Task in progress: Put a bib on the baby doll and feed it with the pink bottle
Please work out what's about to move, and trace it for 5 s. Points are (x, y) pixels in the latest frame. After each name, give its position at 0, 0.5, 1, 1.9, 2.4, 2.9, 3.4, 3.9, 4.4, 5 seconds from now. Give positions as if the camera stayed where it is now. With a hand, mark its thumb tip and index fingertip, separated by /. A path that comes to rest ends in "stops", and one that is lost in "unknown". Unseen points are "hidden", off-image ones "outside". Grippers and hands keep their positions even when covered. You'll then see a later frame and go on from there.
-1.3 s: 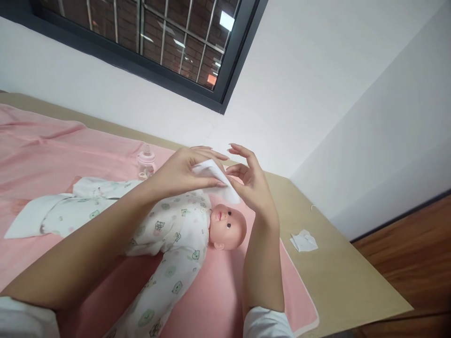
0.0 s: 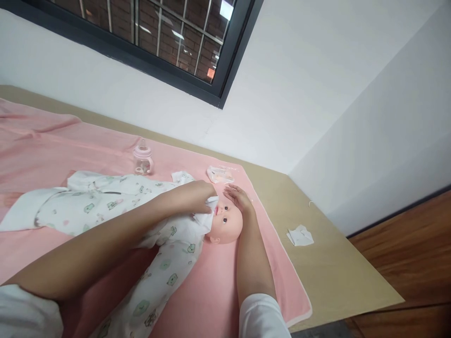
white wiping tissue: (208, 212) (210, 206) (211, 204) (211, 215) (211, 212) (212, 203) (212, 209) (211, 211) (213, 203) (215, 199)

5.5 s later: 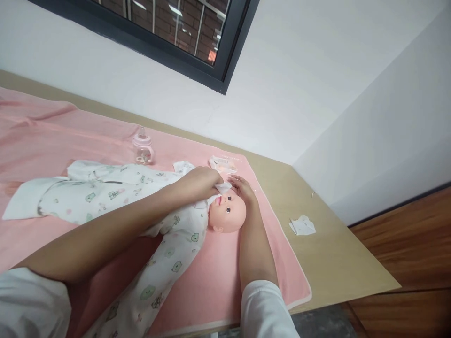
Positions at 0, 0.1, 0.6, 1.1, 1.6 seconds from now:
white wiping tissue: (221, 189) (221, 187) (217, 204) (216, 199) (219, 185)

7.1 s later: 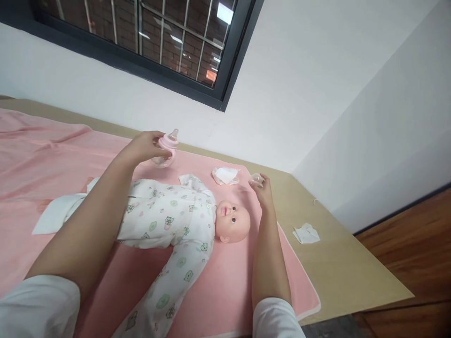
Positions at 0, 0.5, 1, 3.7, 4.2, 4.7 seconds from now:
pink baby bottle: (166, 149) (207, 173) (204, 170) hidden hidden (257, 190)
clear bottle cap: (257, 180) (241, 156) (222, 157) hidden hidden (264, 182)
left hand: (172, 153)/(170, 140) (205, 182)/(216, 152) (204, 182)/(210, 143) unknown
right hand: (250, 180)/(260, 173) (236, 160)/(252, 140) (225, 165)/(233, 137) unknown

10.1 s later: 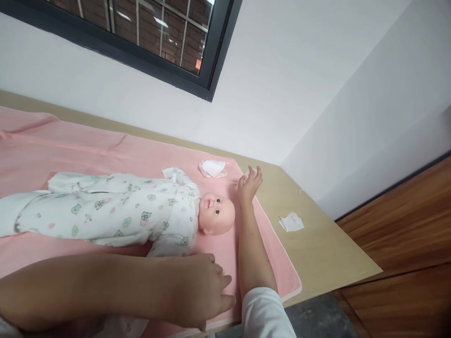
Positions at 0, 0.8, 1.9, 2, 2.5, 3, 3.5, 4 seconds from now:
pink baby bottle: (246, 179) (241, 171) (191, 166) (191, 167) (191, 172) (190, 173) (190, 170) (157, 139)
clear bottle cap: (252, 172) (258, 164) (205, 165) (205, 166) (205, 170) (205, 171) (208, 165) (241, 165)
left hand: (208, 321)/(222, 299) (204, 167)/(200, 167) (183, 172)/(195, 162) (185, 173)/(195, 163) (181, 176)/(198, 165) (183, 178)/(197, 168) (183, 178)/(198, 168) (156, 150)/(158, 138)
right hand: (245, 177)/(247, 167) (251, 165)/(258, 151) (184, 175)/(193, 153) (184, 175)/(193, 155) (186, 181)/(194, 160) (187, 182)/(191, 160) (195, 174)/(201, 154) (236, 165)/(245, 152)

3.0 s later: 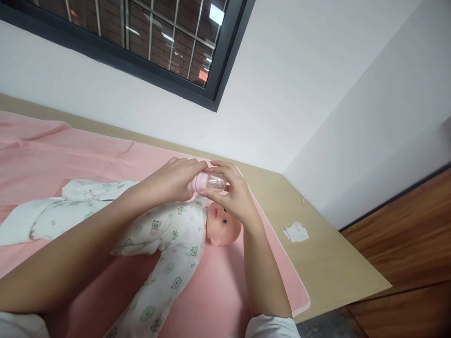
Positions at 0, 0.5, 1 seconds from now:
pink baby bottle: (199, 182) (199, 180) (169, 149)
clear bottle cap: (217, 182) (220, 177) (247, 174)
left hand: (192, 187)/(206, 178) (193, 188)/(207, 178) (167, 160)/(169, 148)
right hand: (199, 193)/(202, 171) (206, 185)/(212, 166) (242, 175)/(250, 161)

